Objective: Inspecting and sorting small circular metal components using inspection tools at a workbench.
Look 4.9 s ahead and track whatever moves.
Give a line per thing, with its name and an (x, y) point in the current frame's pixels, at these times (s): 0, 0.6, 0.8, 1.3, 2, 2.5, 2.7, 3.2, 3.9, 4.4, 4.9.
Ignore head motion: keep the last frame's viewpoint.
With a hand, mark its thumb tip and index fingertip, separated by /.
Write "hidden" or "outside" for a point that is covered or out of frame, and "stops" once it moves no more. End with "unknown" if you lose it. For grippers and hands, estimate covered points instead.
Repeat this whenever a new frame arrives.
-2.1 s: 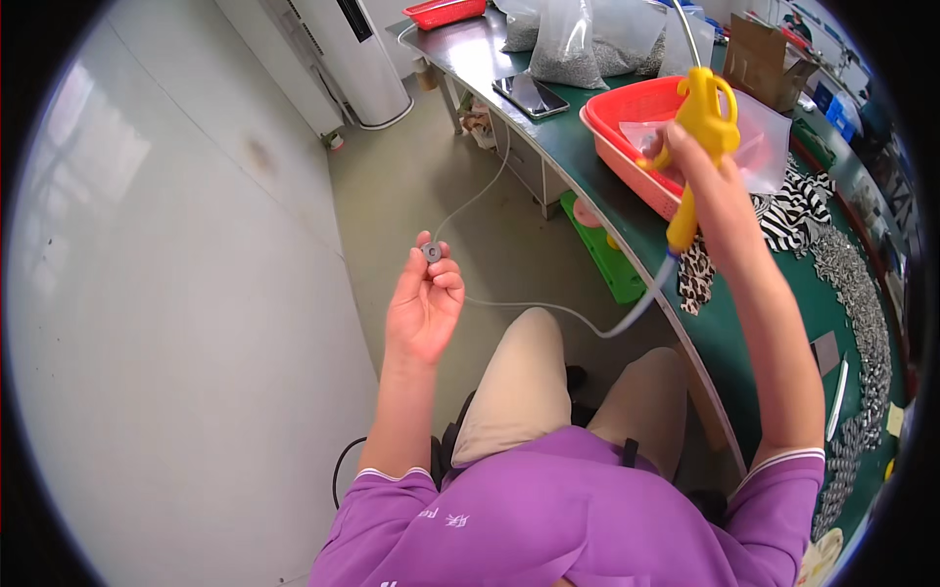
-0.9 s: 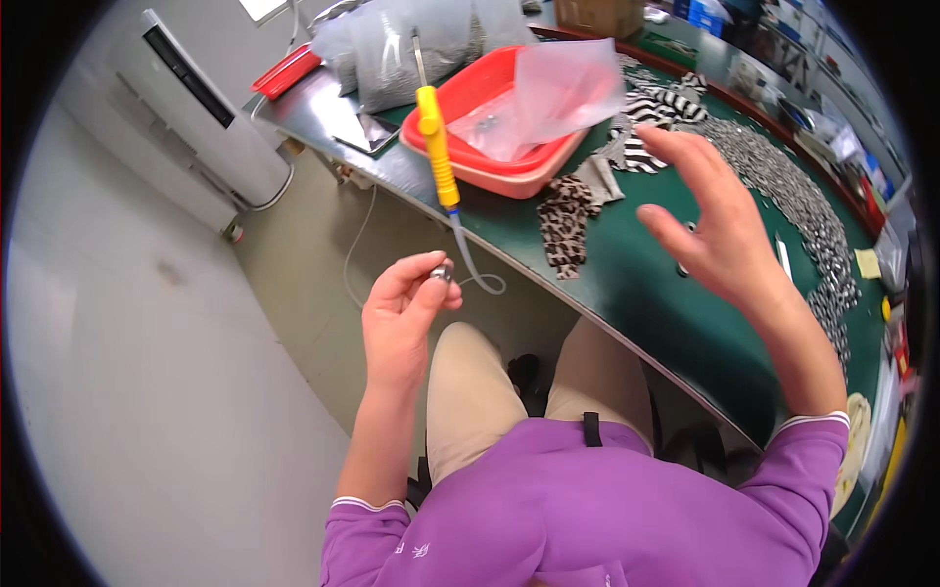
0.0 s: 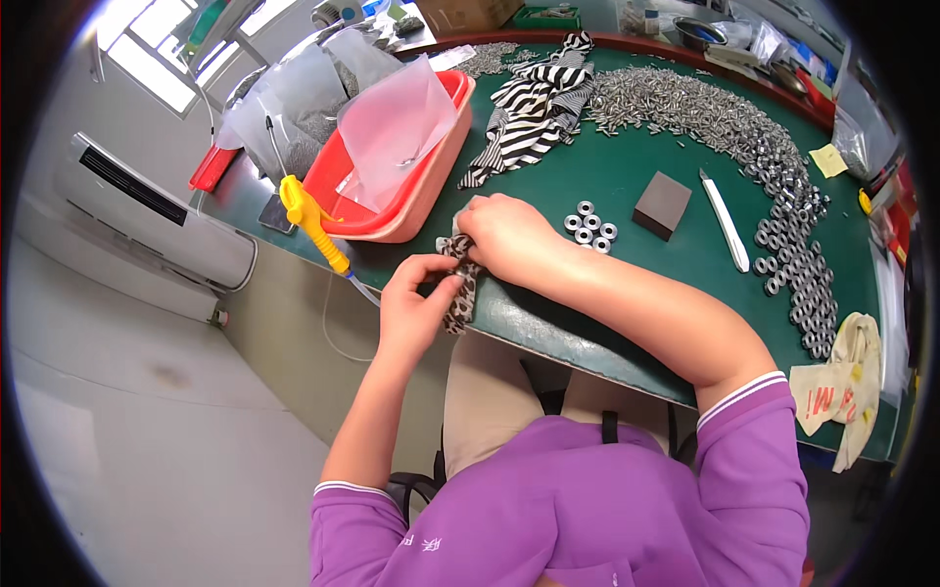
leopard print cloth: (460, 279) (440, 263) (446, 251) (479, 236) (499, 211) stops
small metal ring: (573, 223) (573, 223) (573, 223) (573, 223) (573, 223) (573, 223) (573, 223) (566, 221) (558, 218) (622, 150) (622, 163)
gray sanding block: (662, 204) (662, 204) (662, 204) (662, 204) (662, 204) (662, 204) (662, 204) (662, 204) (662, 204) (661, 207) (684, 161)
left hand: (453, 275)/(447, 261) (419, 251)/(436, 229) (413, 254)/(430, 227) (392, 262)/(418, 226) (399, 151)/(405, 151) (432, 86)/(434, 68) (619, 142)/(631, 109) (578, 213)/(576, 186) (548, 226)/(552, 183) (623, 155)/(618, 134) (624, 174)/(611, 133)
right hand: (477, 250)/(476, 232) (435, 237)/(429, 222) (453, 209)/(445, 187) (489, 221)/(465, 206) (637, 321)/(619, 300) (795, 213)/(788, 200) (776, 228)/(771, 219) (802, 221)/(798, 214) (742, 248)/(739, 236) (663, 252)/(678, 192) (682, 198)/(694, 149)

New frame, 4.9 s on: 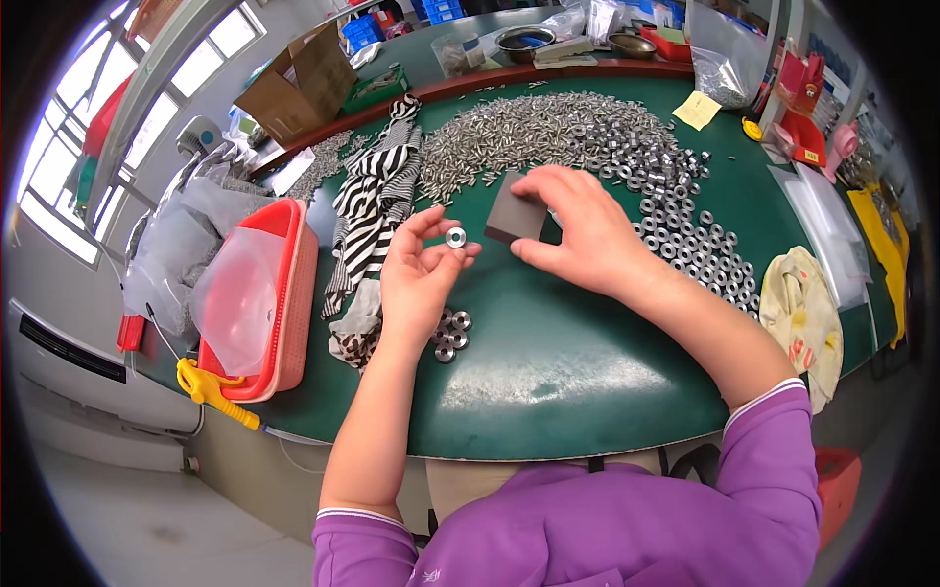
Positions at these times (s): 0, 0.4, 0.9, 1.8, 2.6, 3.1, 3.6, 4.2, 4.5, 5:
gray sanding block: (515, 210) (495, 227) (470, 258) (476, 225) (483, 225) (468, 253) (521, 188) (468, 237) (477, 237) (524, 180)
left hand: (461, 249)/(438, 209) (465, 257)/(423, 200) (431, 245)/(432, 231) (443, 252)/(439, 244) (450, 252)/(444, 242) (445, 250)/(443, 237) (448, 256)/(449, 243) (438, 255)/(436, 247) (437, 250)/(437, 239) (442, 253)/(439, 238)
right hand: (528, 247)/(524, 190) (513, 272)/(500, 204) (491, 308)/(472, 228) (487, 275)/(483, 207) (492, 276)/(488, 211) (485, 307)/(468, 245) (522, 228)/(521, 173) (490, 289)/(473, 230) (492, 289)/(478, 229) (532, 218)/(527, 166)

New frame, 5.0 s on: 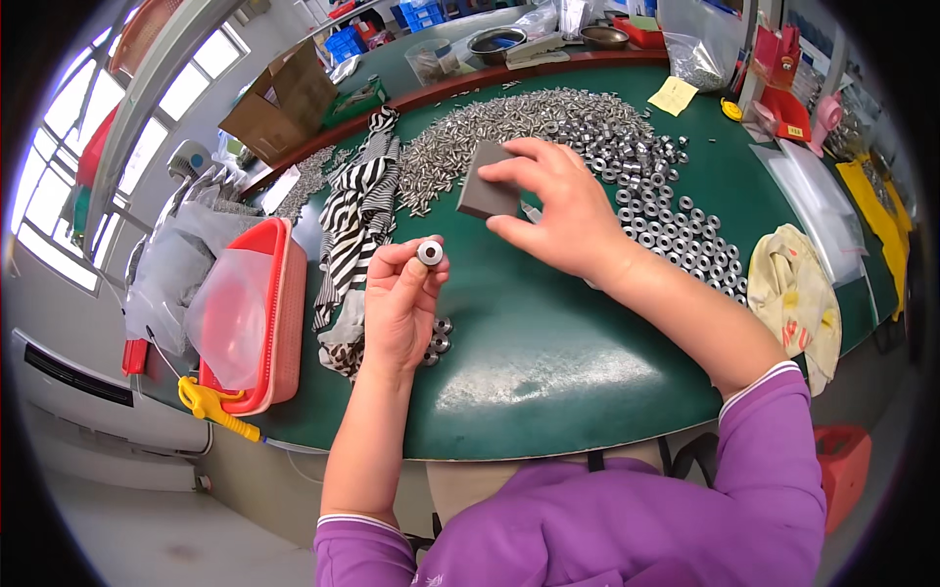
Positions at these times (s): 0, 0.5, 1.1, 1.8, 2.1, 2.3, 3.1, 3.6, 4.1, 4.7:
gray sanding block: (489, 182) (485, 193) (477, 195) (465, 227) (478, 202) (477, 188) (475, 194) (478, 197) (464, 213) (443, 248)
left hand: (416, 260)/(413, 246) (419, 259)/(411, 242) (422, 261)/(402, 235) (429, 265)/(398, 229) (427, 258)/(409, 221) (418, 254)/(414, 225) (413, 251)/(434, 240) (437, 262)/(426, 232) (440, 263)/(419, 223) (435, 257)/(411, 220)
right hand: (502, 219)/(491, 168) (496, 233)/(485, 182) (494, 240)/(485, 185) (478, 265)/(474, 213) (490, 245)/(478, 207) (491, 232)/(480, 185) (489, 237)/(478, 196) (489, 239)/(480, 183) (475, 254)/(465, 198) (461, 293)/(446, 239)

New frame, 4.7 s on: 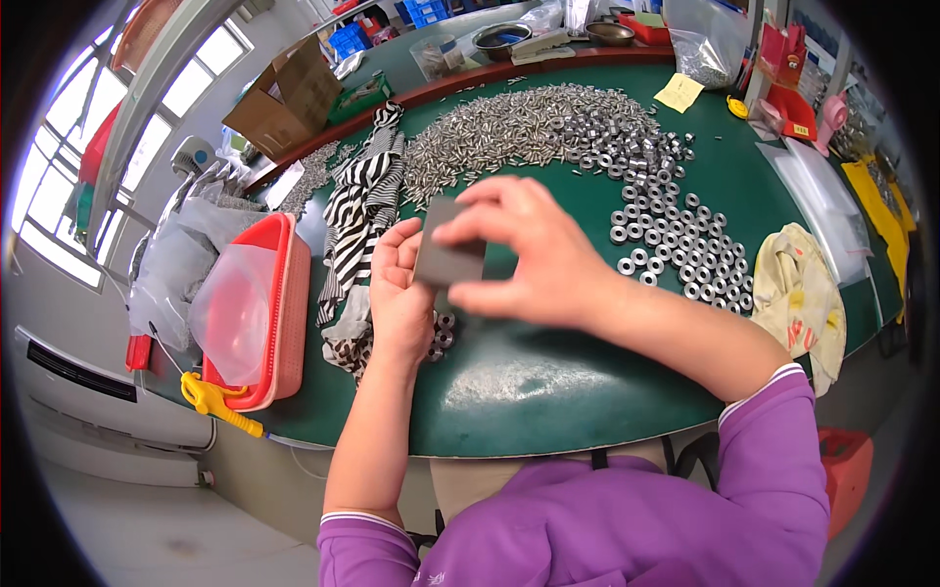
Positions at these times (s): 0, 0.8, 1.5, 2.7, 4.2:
gray sanding block: (449, 244) (465, 212) (495, 194) (474, 205) (442, 276)
left hand: (441, 253)/(417, 216) (432, 259)/(432, 237) (439, 265)/(439, 237) (432, 255)/(429, 223) (429, 256)/(434, 235)
right hand: (468, 290)/(453, 235) (477, 257)/(473, 199) (498, 227)/(499, 180) (482, 246)/(480, 188) (462, 329)/(439, 271)

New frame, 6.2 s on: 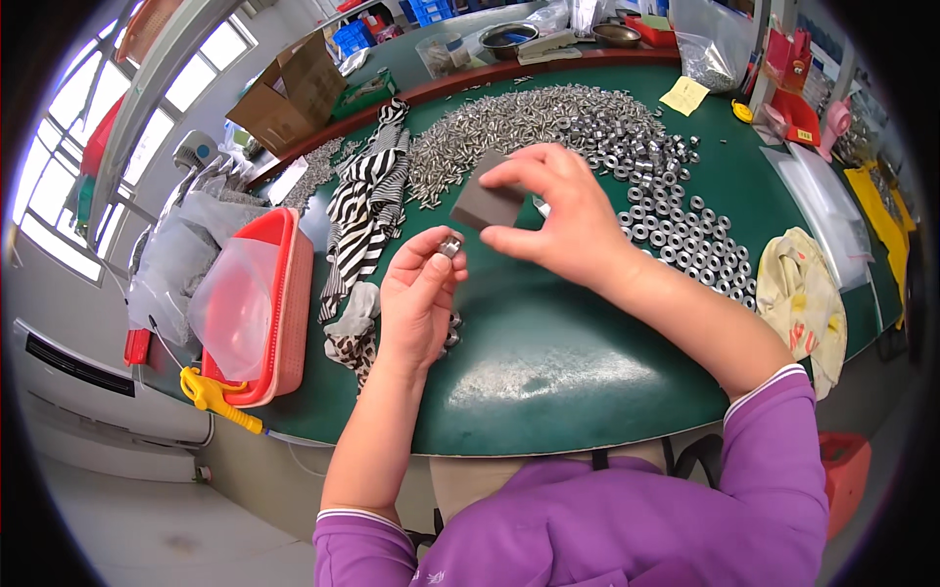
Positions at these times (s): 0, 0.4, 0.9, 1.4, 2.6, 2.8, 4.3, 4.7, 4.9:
gray sanding block: (489, 192) (459, 236) (478, 205) (450, 263) (452, 258) (497, 188) (465, 248) (486, 212) (493, 174)
left hand: (442, 256)/(443, 225) (441, 253)/(444, 222) (437, 253)/(437, 226) (438, 249)/(444, 227) (437, 252)/(417, 216) (450, 255)/(433, 217) (453, 249)/(425, 211) stops
right hand: (500, 231)/(497, 179) (476, 286)/(466, 225) (489, 244)/(486, 188) (472, 318)/(454, 258) (476, 301)/(460, 238) (505, 223)/(504, 175) (486, 293)/(470, 240) (500, 243)/(492, 198) (506, 211)/(500, 125)

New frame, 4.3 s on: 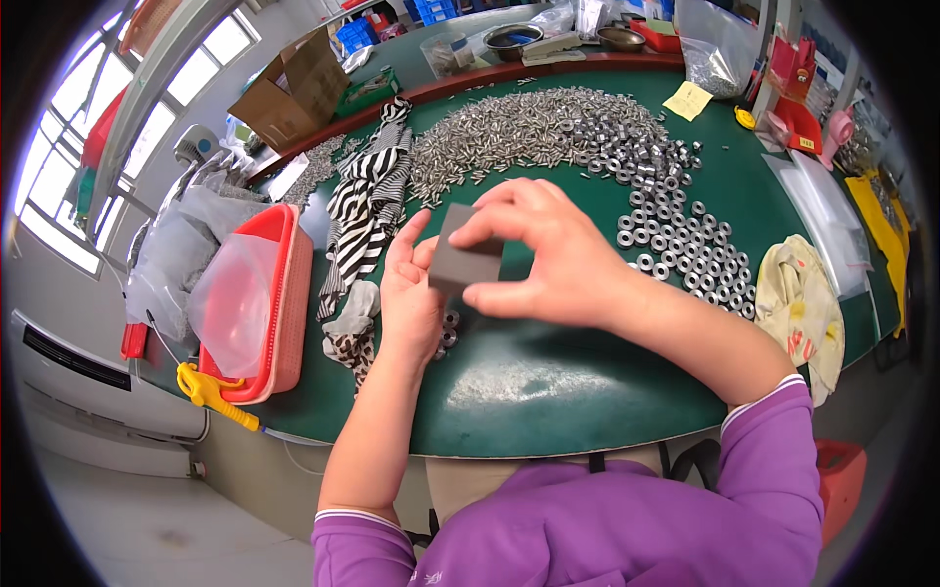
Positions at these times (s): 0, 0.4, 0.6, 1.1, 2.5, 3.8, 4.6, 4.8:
gray sanding block: (466, 248) (487, 212) (495, 175) (472, 223) (476, 227) (512, 204) (510, 195) (483, 219)
left hand: (452, 249)/(425, 211) (447, 249)/(422, 212) (459, 254)/(423, 208) (464, 263)/(414, 206) (479, 265)/(437, 212) (468, 260)/(420, 208) (446, 251)/(447, 234) (441, 250)/(443, 236)
right hand: (485, 294)/(471, 240) (501, 244)/(493, 199) (508, 212)/(503, 126) (505, 265)/(469, 166) (506, 266)/(476, 166) (526, 227)/(499, 161) (520, 220)/(509, 157) (504, 247)/(488, 181)

